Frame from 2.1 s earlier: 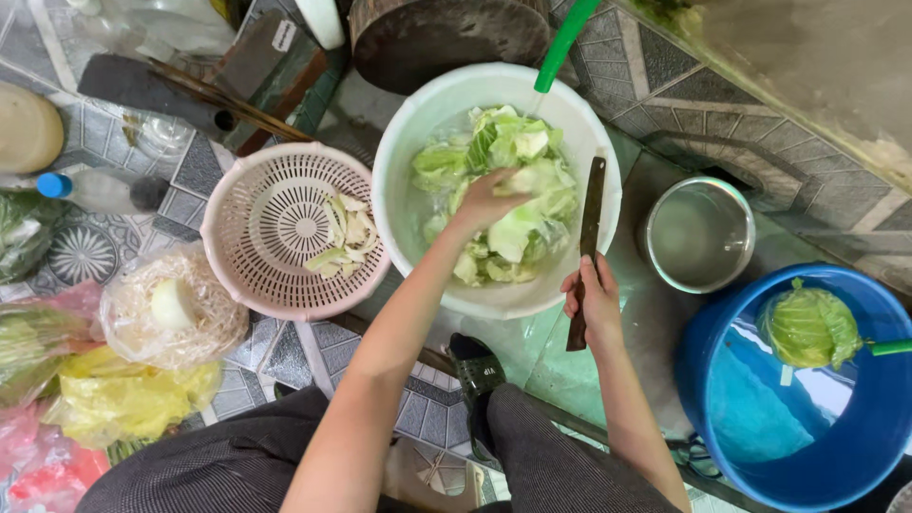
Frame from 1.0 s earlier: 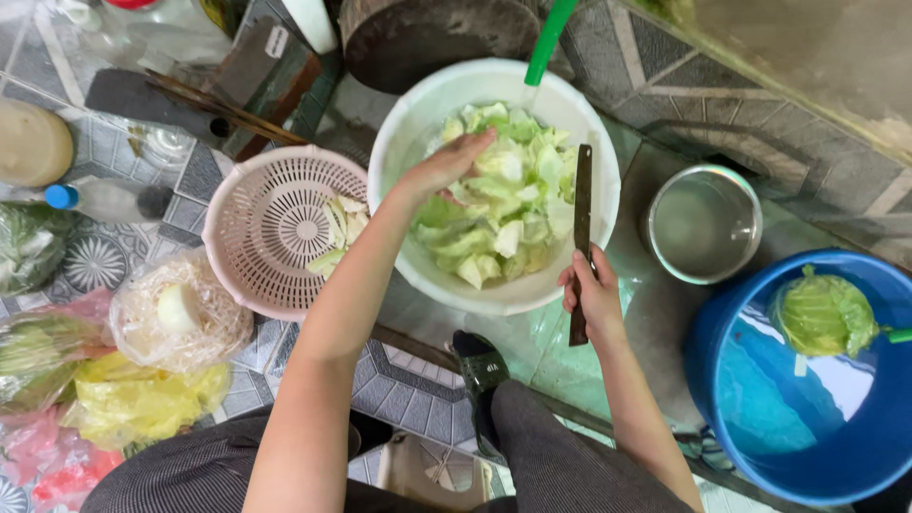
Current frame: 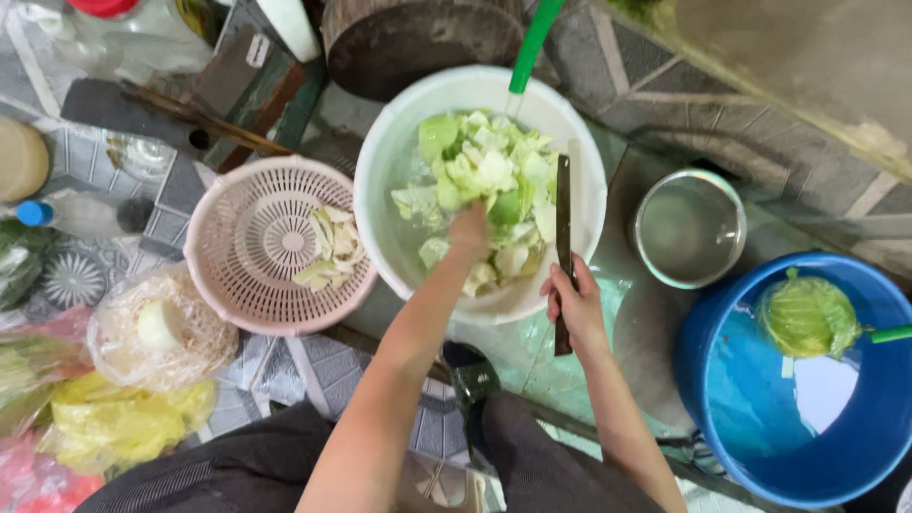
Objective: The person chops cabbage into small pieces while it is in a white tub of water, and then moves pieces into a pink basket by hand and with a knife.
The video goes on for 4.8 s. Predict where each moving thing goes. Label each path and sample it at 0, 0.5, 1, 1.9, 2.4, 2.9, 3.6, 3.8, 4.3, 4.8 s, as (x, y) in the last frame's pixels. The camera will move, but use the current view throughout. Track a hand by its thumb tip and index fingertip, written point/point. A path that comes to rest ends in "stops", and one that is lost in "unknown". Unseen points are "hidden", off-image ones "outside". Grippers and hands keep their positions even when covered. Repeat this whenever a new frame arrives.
long dark kitchen knife: (563, 245) (486, 271) (475, 263) (553, 244) (535, 239) (544, 205) (464, 249) (463, 251) (456, 244) (459, 252)
pale cabbage stem piece: hidden hidden hidden hidden hidden (485, 227) (437, 202) (435, 198) (443, 213) (395, 211)
left hand: (492, 230)/(479, 200) (424, 226)/(406, 206) (427, 227)/(428, 223) (500, 219)/(500, 207) (468, 212)/(471, 202) (465, 248)/(472, 243) (418, 194)/(425, 210) (413, 190)/(417, 207) (422, 209)/(427, 218) (380, 205)/(394, 209)
right hand: (554, 269)/(553, 254) (493, 305)/(493, 277) (482, 296)/(482, 271) (557, 256)/(547, 257) (538, 261)/(527, 246) (510, 227)/(513, 200) (478, 296)/(482, 265) (474, 301)/(476, 269) (472, 287)/(474, 259) (462, 288)/(462, 257)

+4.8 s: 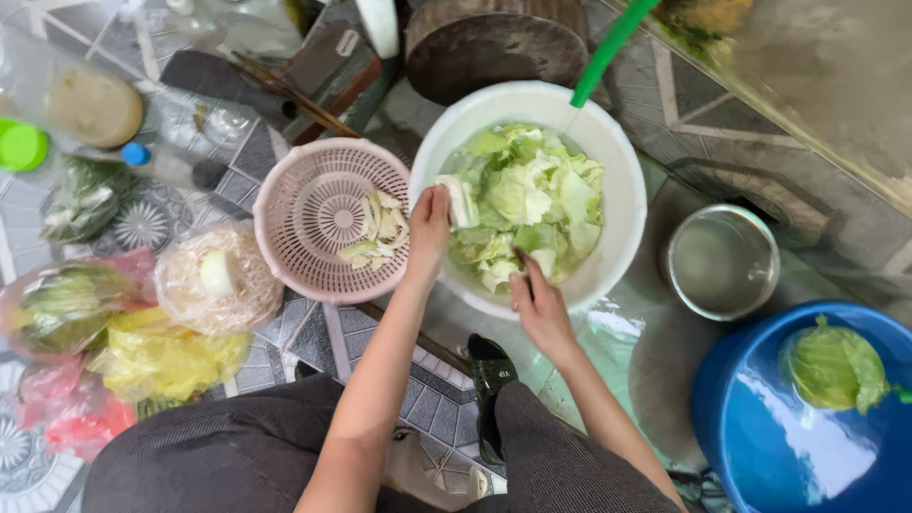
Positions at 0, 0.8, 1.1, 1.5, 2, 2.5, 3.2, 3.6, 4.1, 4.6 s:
long dark kitchen knife: (514, 245) (368, 228) (375, 236) (400, 205) (614, 200) (623, 186) (555, 241) (628, 251) (583, 203) (513, 235)
pile of chopped cabbage leaves: (524, 204) (524, 204) (524, 204) (524, 204) (524, 204) (524, 204) (524, 204) (552, 191) (535, 188) (530, 179)
pale cabbage stem piece: (459, 201) (359, 216) (348, 226) (359, 221) hidden hidden hidden hidden hidden hidden
left hand: (446, 193)/(458, 199) (345, 210)/(361, 225) (336, 227)/(350, 225) (348, 220)/(365, 226) (478, 172)/(488, 153) (511, 197)/(520, 161) (511, 159)/(516, 152) (556, 135)/(560, 125) (484, 207)/(516, 189) (457, 160)/(450, 146)
right hand: (513, 277)/(515, 251) (406, 271)/(402, 225) (375, 252)/(373, 200) (410, 215)/(400, 197) (591, 228)/(600, 204) (604, 210)/(607, 214) (581, 265)/(562, 244) (648, 298)/(644, 264) (573, 233)/(582, 207) (520, 262)/(519, 243)

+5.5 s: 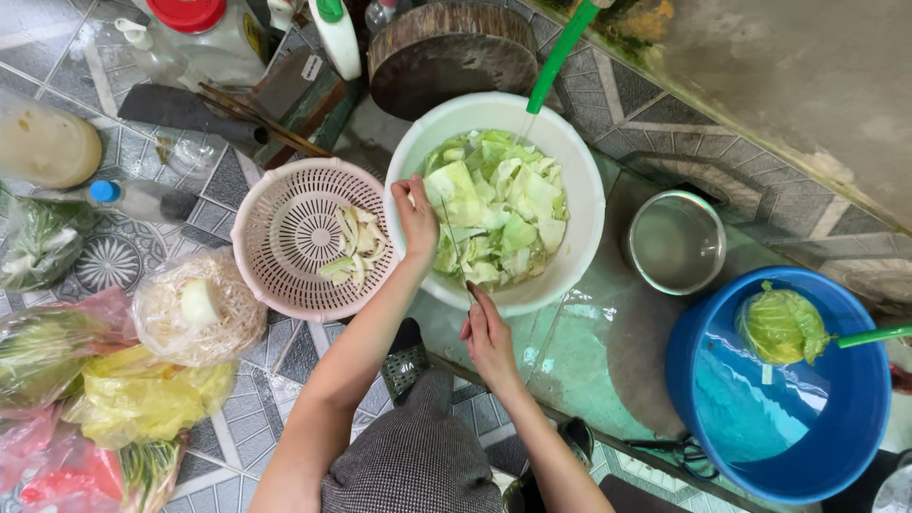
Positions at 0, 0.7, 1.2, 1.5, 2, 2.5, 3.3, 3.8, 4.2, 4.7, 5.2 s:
long dark kitchen knife: (462, 268) (470, 265) (508, 235) (500, 268) (474, 266) (481, 258) (547, 272) (582, 285) (588, 289) (584, 296) (569, 291)
broad cabbage leaf piece: (452, 195) (458, 180) (479, 221) (460, 194) (451, 183) (468, 194) hidden hidden hidden hidden hidden
left hand: (412, 173)/(412, 183) (430, 189)/(422, 189) (459, 222)/(455, 221) (452, 216)/(450, 202) (444, 205)/(446, 189) (454, 220)/(462, 211) (409, 235)/(394, 203) (468, 204)/(490, 162) (506, 199)/(506, 159) (538, 252)/(530, 219) (499, 192)/(498, 162)
right hand: (475, 306)/(471, 284) (479, 299)/(480, 275) (516, 250)/(510, 235) (512, 286)/(497, 276) (489, 298)/(480, 277) (491, 289)/(488, 264) (557, 277)/(541, 283) (587, 294)/(571, 304) (595, 299)/(578, 298) (588, 306)/(575, 299) (573, 302)/(560, 294)

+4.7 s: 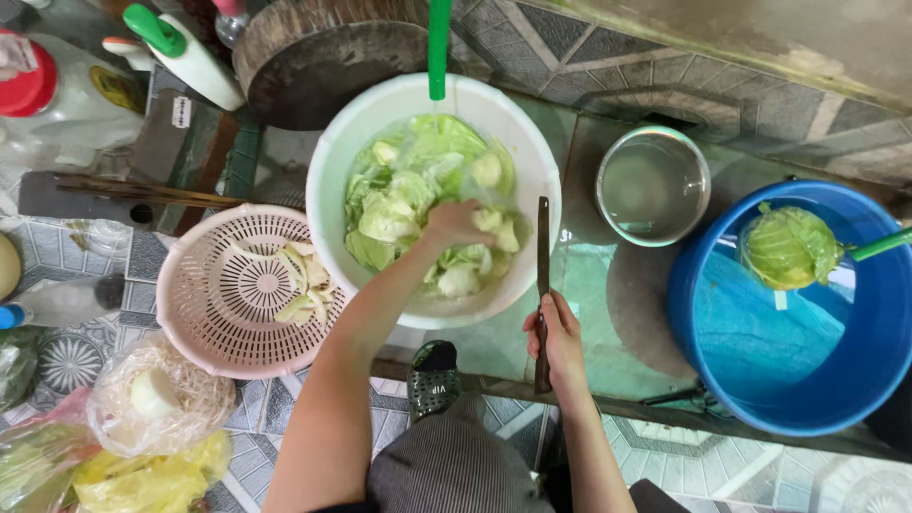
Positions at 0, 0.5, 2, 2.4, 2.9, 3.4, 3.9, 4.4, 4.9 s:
long dark kitchen knife: (543, 285) (524, 285) (454, 275) (446, 265) (476, 204) (484, 203) (481, 213) (373, 267) (319, 305)
white cabbage core chunk: hidden hidden (409, 200) (408, 186) (430, 220) (436, 226) (446, 209) (319, 232) (287, 251)
left hand: (493, 240)/(479, 203) (422, 196)/(418, 157) (389, 200)/(387, 196) (388, 199)/(369, 193) (428, 241)/(417, 208) (411, 248)/(407, 212) (441, 246)/(440, 224) (295, 234)/(309, 222) (256, 249)/(257, 250)
right hand: (548, 297)/(536, 288) (529, 299)/(517, 289) (448, 291)/(454, 274) (444, 296)/(454, 285) (446, 235)/(455, 232) (457, 234)/(467, 225) (462, 232)/(468, 235) (395, 300)/(387, 262) (353, 331)/(335, 297)

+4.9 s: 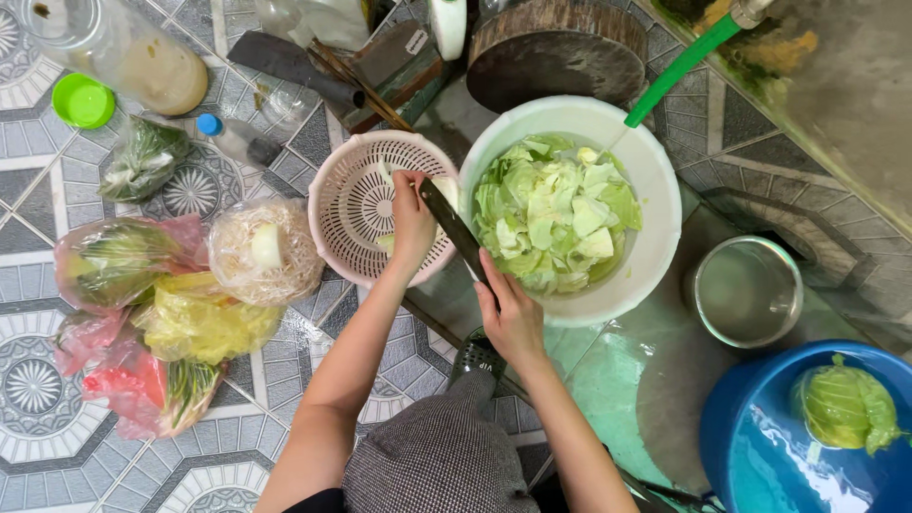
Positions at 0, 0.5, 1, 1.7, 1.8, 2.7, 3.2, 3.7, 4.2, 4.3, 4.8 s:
long dark kitchen knife: (467, 249) (436, 211) (423, 224) (632, 308) (635, 318) (638, 318) (627, 285) (495, 235) (425, 220) (417, 217) (435, 229)
pile of chopped cabbage leaves: (556, 214) (556, 214) (556, 214) (571, 222) (575, 222) (571, 218) (573, 205) stops
white cabbage core chunk: (442, 197) (430, 217) (387, 225) hidden hidden hidden hidden hidden hidden hidden hidden
small green cabbage leaf: hidden hidden hidden hidden hidden hidden hidden (468, 193) (446, 206) (435, 208) (405, 215)
left hand: (420, 182)/(419, 183) (406, 194)/(405, 196) (374, 200)/(381, 204) (537, 234)/(565, 180) (549, 217)/(557, 167) (538, 206)/(551, 180) (540, 194)/(530, 190) (473, 222)/(467, 216) (410, 215)/(402, 206) (405, 221)/(396, 212) (398, 213)/(371, 186)
right hand: (480, 285)/(486, 249) (457, 251)/(462, 206) (441, 225)/(424, 232) (639, 314)/(622, 315) (641, 328)/(625, 324) (641, 328)/(627, 317) (638, 304)/(613, 282) (508, 251)/(498, 266) (435, 237)/(431, 238) (423, 240)/(418, 227) (444, 226)/(437, 258)

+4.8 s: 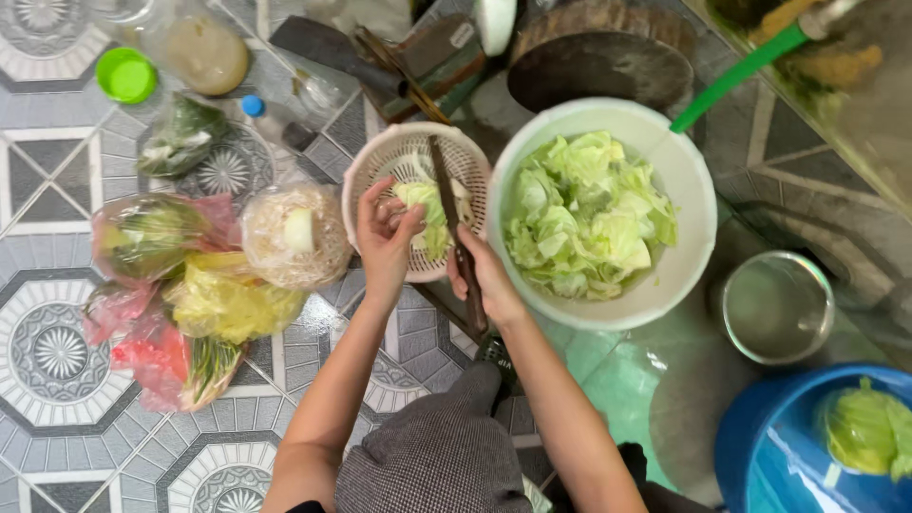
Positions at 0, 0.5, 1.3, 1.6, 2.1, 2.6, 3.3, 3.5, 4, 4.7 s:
long dark kitchen knife: (455, 228) (644, 271) outside outside (891, 403) (872, 459) (835, 445) (827, 430) (839, 416) (800, 396)
whole green cabbage head: (868, 429) (868, 429) (868, 429) (868, 429) (845, 331) (810, 382) (830, 405) (822, 394) stops
small green cabbage leaf: (423, 211) (430, 240) hidden hidden hidden hidden hidden hidden hidden hidden
left hand: (420, 210)/(394, 182) (533, 215)/(538, 195) (738, 379)/(752, 374) (844, 357)/(825, 347) (886, 306)/(822, 275) (774, 402)/(836, 330) (786, 408)/(873, 361) (794, 425)/(866, 362) (780, 393)/(863, 341) (802, 368)/(859, 352)
right hand: (465, 225)/(456, 256) (618, 287)/(651, 265) outside outside (861, 373)/(865, 369) (827, 452)/(865, 467) (801, 462)/(806, 478) (795, 444)/(800, 461) (804, 440)/(811, 455) (777, 413)/(803, 418)

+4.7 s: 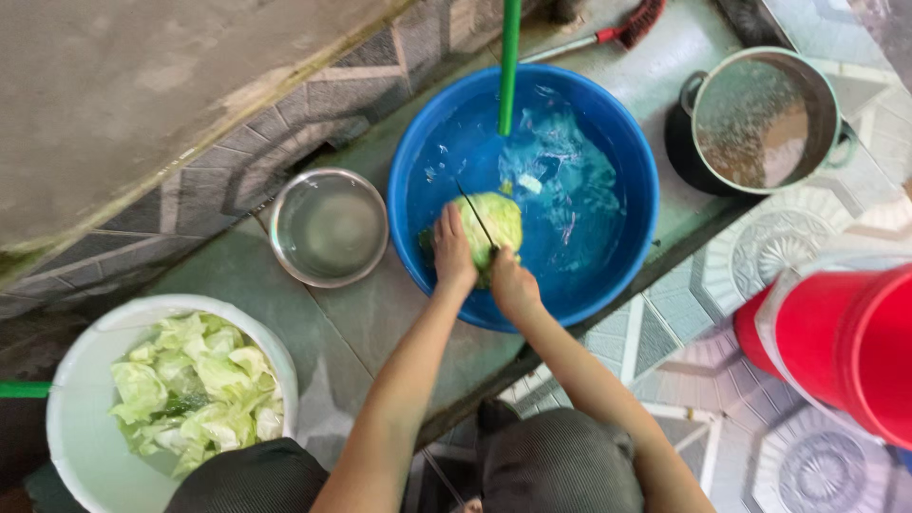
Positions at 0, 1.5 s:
long dark kitchen knife: (489, 241) (474, 220)
whole green cabbage head: (484, 228) (471, 197)
left hand: (462, 237)/(449, 196) (461, 251)/(427, 186)
right hand: (502, 264)/(508, 245) (490, 246)/(493, 236)

